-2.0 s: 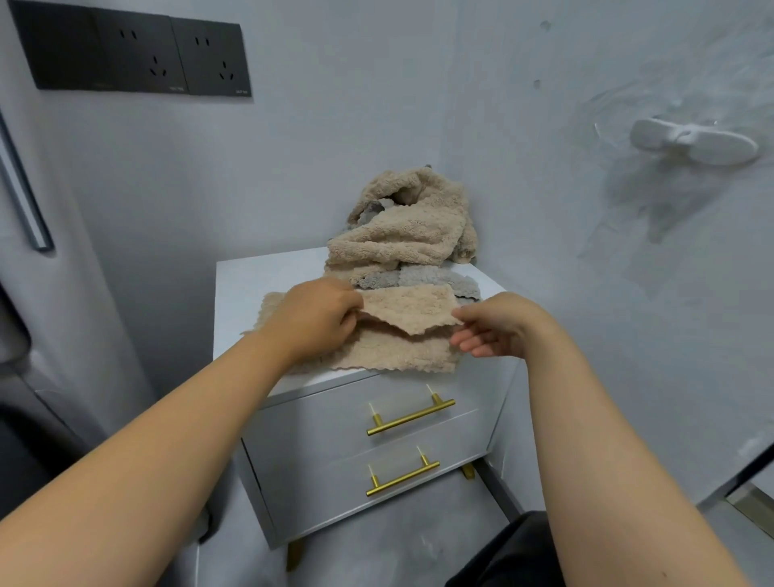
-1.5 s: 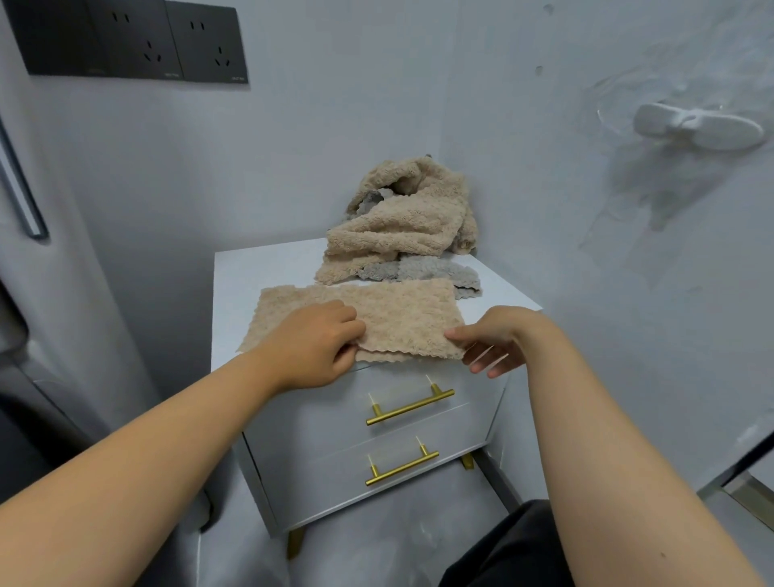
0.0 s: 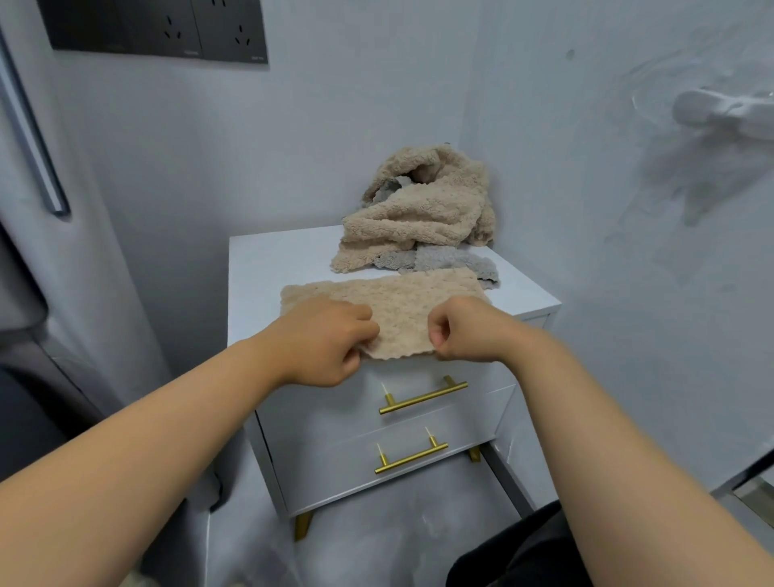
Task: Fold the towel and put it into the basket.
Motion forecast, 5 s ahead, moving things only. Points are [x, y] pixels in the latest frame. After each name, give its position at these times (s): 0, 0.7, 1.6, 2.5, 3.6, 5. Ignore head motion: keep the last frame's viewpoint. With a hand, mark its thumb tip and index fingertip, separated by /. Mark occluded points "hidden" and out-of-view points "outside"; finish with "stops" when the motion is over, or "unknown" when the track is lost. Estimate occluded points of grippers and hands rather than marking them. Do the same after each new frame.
beige fluffy towel: [377, 316] [383, 314] [387, 332] [391, 338] [384, 343] [379, 313]
left hand: [353, 350]/[351, 351] [367, 320]/[372, 294] [390, 282]/[373, 255] [358, 274]/[340, 277] [330, 299]/[335, 295] [336, 266]/[334, 259]
right hand: [449, 344]/[444, 349] [482, 311]/[498, 348] [452, 279]/[432, 258] [409, 261]/[428, 259] [413, 294]/[414, 288] [406, 270]/[399, 252]

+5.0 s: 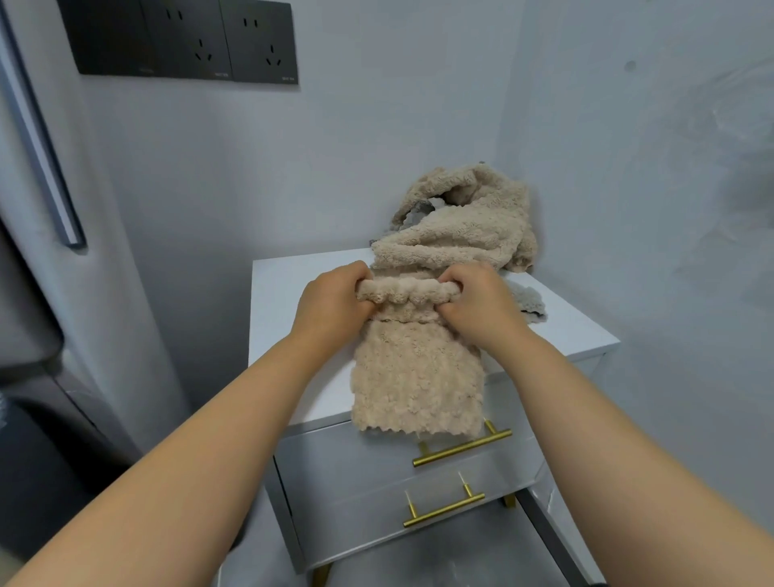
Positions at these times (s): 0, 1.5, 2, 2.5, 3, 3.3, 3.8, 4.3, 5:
beige fluffy towel: [415, 351] [419, 366] [411, 325] [417, 338] [416, 351] [417, 344] [436, 297] [478, 323] [753, 572]
left hand: [368, 298]/[366, 290] [399, 335]/[390, 307] [384, 309]/[370, 292] [397, 319]/[379, 324] [408, 350]/[404, 319] [406, 350]/[391, 330] [418, 291]/[414, 274] [456, 315]/[449, 310] [701, 509]/[692, 503]
right hand: [444, 303]/[436, 282] [431, 344]/[427, 302] [426, 313]/[427, 277] [432, 347]/[436, 319] [428, 345]/[427, 314] [438, 339]/[444, 332] [471, 274]/[461, 278] [501, 299]/[503, 299] [724, 585]/[701, 531]

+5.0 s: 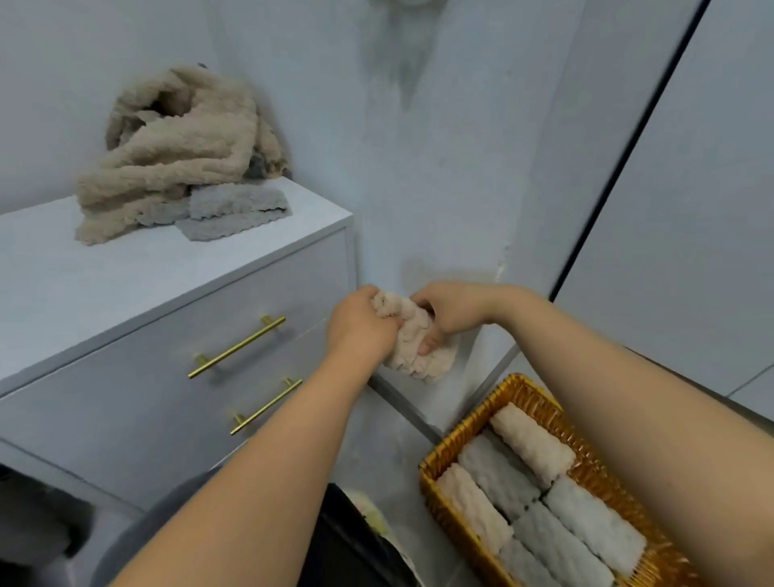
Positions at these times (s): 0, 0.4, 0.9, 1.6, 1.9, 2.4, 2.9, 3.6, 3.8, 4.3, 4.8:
beige fluffy towel: [412, 335] [519, 423] [516, 454] [499, 454] [496, 450] [490, 451] [497, 465] hidden hidden hidden hidden
beige fluffy towel: [169, 155] [169, 155] [169, 155] [169, 155] [169, 155] [169, 155] [169, 155] [169, 155] [169, 155] [201, 168] [185, 167]
left hand: [397, 313]/[389, 311] [493, 396]/[469, 395] [475, 442]/[470, 433] [441, 447]/[439, 455] [449, 442]/[446, 449] [443, 442]/[441, 445] [419, 397]/[422, 392] [207, 248]/[210, 223] [142, 243]/[128, 215] [120, 244]/[70, 197] [87, 217]/[98, 215]
right hand: [417, 354]/[409, 328] [503, 418]/[506, 414] [517, 445]/[522, 440] [511, 453]/[507, 434] [490, 440]/[510, 416] [482, 442]/[503, 416] [467, 395]/[470, 391] [285, 237]/[288, 213] [216, 219]/[224, 194] [197, 175]/[214, 149] [197, 180]/[190, 156]

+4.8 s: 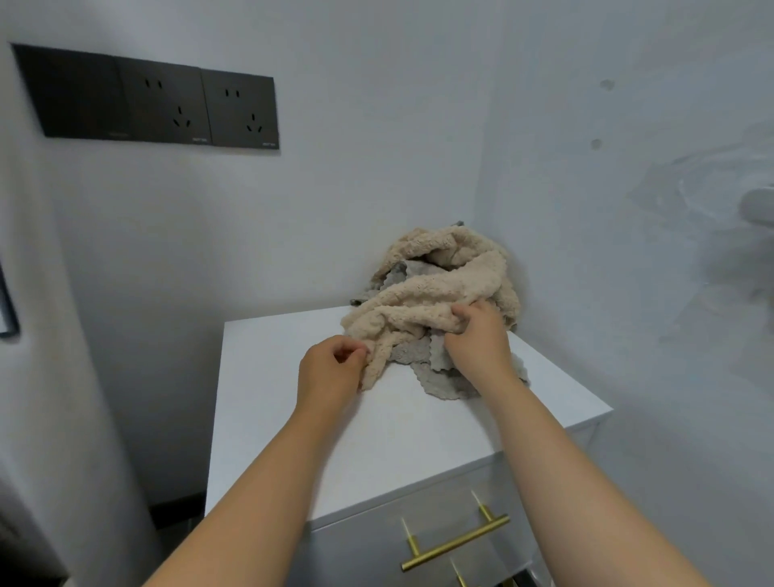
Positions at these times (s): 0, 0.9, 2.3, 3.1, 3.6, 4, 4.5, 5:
beige fluffy towel: [421, 303] [409, 358] [413, 446] [379, 434] [396, 410] [406, 416] [409, 413] [403, 411]
left hand: [358, 349]/[369, 350] [374, 328]/[364, 340] [363, 383]/[370, 337] [287, 354]/[279, 372] [286, 335]/[290, 350] [287, 333]/[297, 348] [300, 353]/[314, 357] [291, 342]/[303, 342]
right hand: [451, 331]/[447, 305] [370, 362]/[397, 339] [505, 311]/[508, 338] [480, 316]/[476, 331] [502, 314]/[491, 322] [499, 338]/[494, 344] [537, 367]/[542, 369] [473, 336]/[488, 343]

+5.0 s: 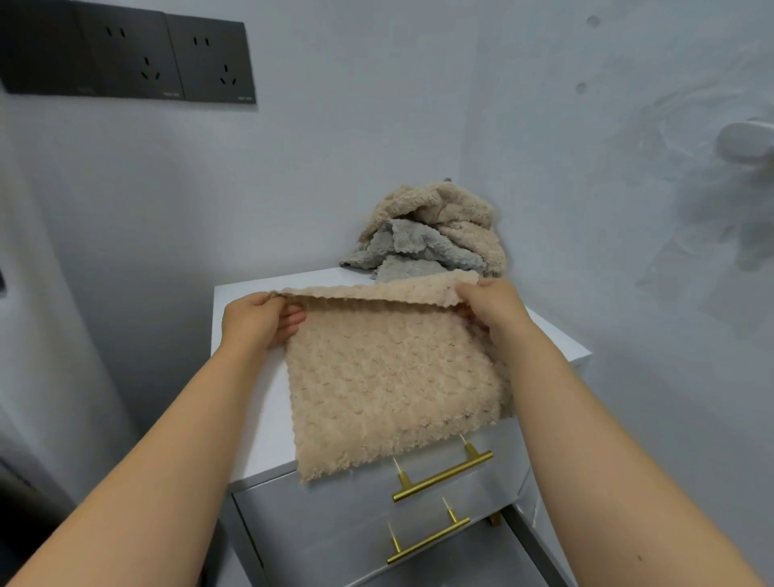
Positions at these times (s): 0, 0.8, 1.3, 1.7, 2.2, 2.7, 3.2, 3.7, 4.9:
beige fluffy towel: [394, 367] [398, 346] [400, 350] [400, 349] [399, 404] [405, 402] [393, 400] [372, 392] [373, 413]
left hand: [280, 301]/[291, 300] [289, 314]/[299, 306] [315, 386]/[317, 372] [376, 374]/[369, 329] [393, 380]/[372, 399] [386, 365]/[369, 375] [348, 333]/[336, 335] [305, 314]/[302, 318] [339, 347]/[311, 362]
right hand: [457, 289]/[472, 294] [497, 294]/[494, 303] [509, 356]/[513, 366] [490, 350]/[518, 359] [497, 329]/[488, 304] [464, 307]/[448, 283] [411, 302]/[398, 291] [389, 285]/[385, 288] [393, 329]/[405, 353]

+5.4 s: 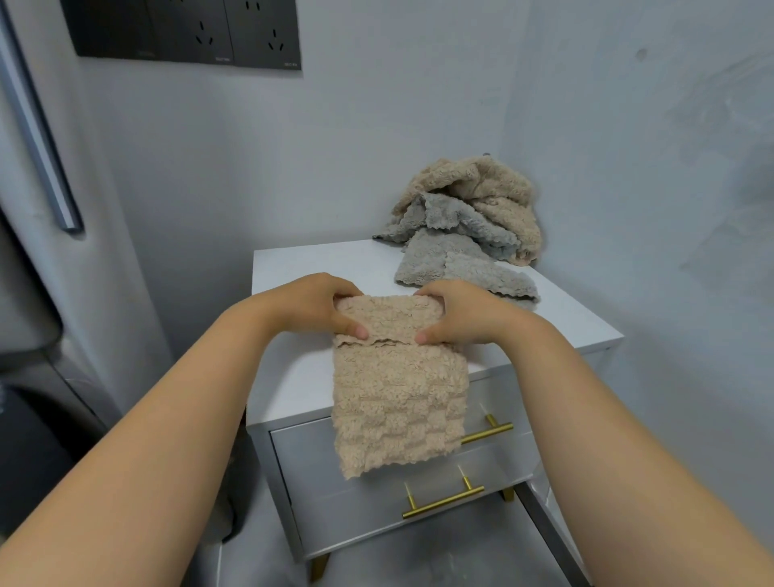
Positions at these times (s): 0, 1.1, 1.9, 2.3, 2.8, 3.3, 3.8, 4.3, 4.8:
beige fluffy towel: [400, 378] [397, 345] [396, 350] [398, 317] [401, 320] [406, 333] [410, 335] [558, 324] [711, 536]
left hand: [370, 335]/[368, 308] [360, 326]/[357, 304] [371, 332]/[356, 311] [371, 306]/[352, 287] [360, 336]/[367, 303] [387, 323]/[376, 310] [402, 341]/[383, 328] [562, 330]/[545, 326] [719, 582]/[675, 566]
right hand: [412, 338]/[410, 300] [430, 320]/[431, 301] [408, 328]/[410, 303] [420, 304]/[416, 284] [433, 324]/[430, 297] [418, 323]/[429, 316] [419, 333]/[434, 320] [567, 288]/[583, 285] [706, 486]/[730, 478]

